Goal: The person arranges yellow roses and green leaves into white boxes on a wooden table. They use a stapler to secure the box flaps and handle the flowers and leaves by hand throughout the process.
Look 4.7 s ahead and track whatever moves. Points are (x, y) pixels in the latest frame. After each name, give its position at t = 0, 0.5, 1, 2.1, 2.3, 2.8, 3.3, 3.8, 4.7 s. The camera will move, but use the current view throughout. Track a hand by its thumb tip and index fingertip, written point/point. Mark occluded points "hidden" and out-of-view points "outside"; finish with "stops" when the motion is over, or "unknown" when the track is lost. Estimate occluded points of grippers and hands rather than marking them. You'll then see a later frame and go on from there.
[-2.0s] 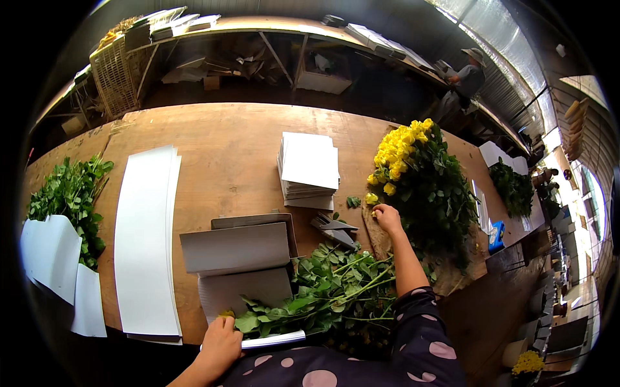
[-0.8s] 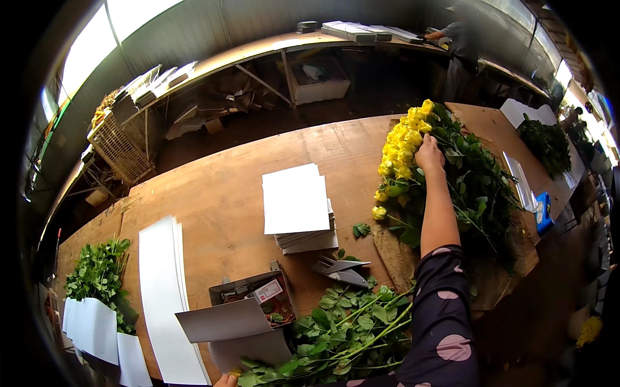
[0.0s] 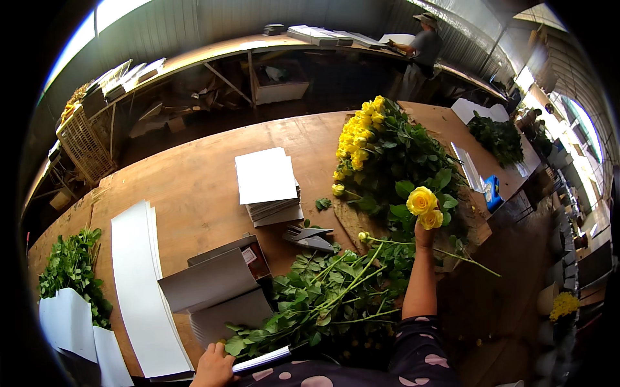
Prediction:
pair of yellow roses: (425, 208) (382, 230) (408, 204) (222, 326) (228, 324) (214, 329) (207, 329) stops
small yellow rose: (363, 236) (363, 236) (363, 236) (363, 236) (363, 236) (363, 236) (375, 219) (387, 201) (198, 317)
left hand: (236, 378)/(228, 365) (238, 374)/(229, 361) (233, 372)/(226, 360) (252, 357)/(246, 354) (256, 359)/(249, 351) (262, 366)/(236, 338) (222, 355)/(225, 338) (221, 356)/(222, 339) (241, 347)/(237, 339)
right hand: (421, 208)/(422, 201) (389, 223)/(391, 213) (405, 208)/(414, 195) (243, 331)/(226, 311) (247, 328)/(238, 309) (245, 331)/(233, 321) (316, 206)/(315, 203) (398, 208)/(400, 206) (228, 306)/(224, 301)

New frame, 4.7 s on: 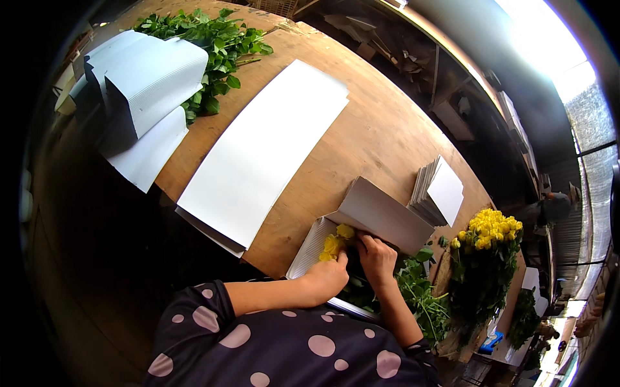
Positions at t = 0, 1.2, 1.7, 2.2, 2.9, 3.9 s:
small yellow rose: (455, 243) (438, 255) stops
yellow rose: (462, 235) (462, 235) (447, 245) (527, 264) (503, 278) (344, 232)
left hand: (333, 279)/(333, 270) (323, 271)/(332, 263) (322, 270)/(330, 264) (326, 270)/(334, 264) (331, 271)/(331, 266) (336, 264)/(339, 258)
right hand: (359, 243)/(361, 236) (444, 262)/(444, 260) (442, 257)/(450, 251) (519, 271)/(520, 267) (505, 285)/(510, 272) (350, 254)/(351, 245)

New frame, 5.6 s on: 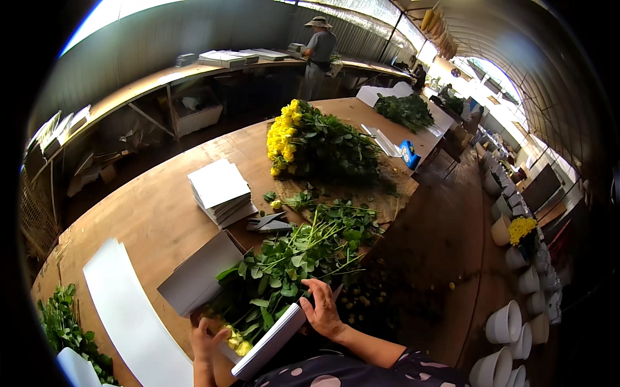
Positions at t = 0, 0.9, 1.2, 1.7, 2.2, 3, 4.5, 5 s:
small yellow rose: (276, 204) (276, 204) (276, 204) (276, 204) (276, 204) (296, 177) hidden hidden
white corrugated cardboard sheet: (270, 341) (285, 351) (280, 355) (232, 303) (229, 303) (222, 298) (224, 279) (224, 279)
left hand: (229, 333)/(214, 325) (225, 328)/(214, 320) (220, 327)/(211, 321) (208, 326)/(206, 318) (271, 358)/(260, 332) (257, 370)/(259, 342) (249, 365)/(241, 343) (249, 357)/(243, 339)
right hand: (302, 298)/(305, 281) (321, 344)/(325, 319) (347, 310)/(312, 299) (247, 281)/(259, 273) (257, 285)/(269, 277) (306, 178)/(302, 175) (360, 237)/(357, 236) (360, 217)/(361, 206)

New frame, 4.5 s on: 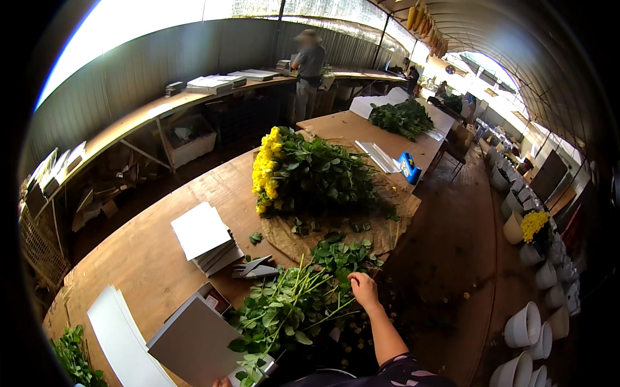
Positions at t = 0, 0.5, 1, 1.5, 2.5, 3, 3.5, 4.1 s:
right hand: (353, 279)/(351, 277) (350, 260)/(352, 246) (322, 117)/(336, 87) (322, 117)/(334, 75) (307, 143)/(303, 139) (311, 279)/(305, 270) (345, 306)/(340, 300) (337, 317)/(331, 310)

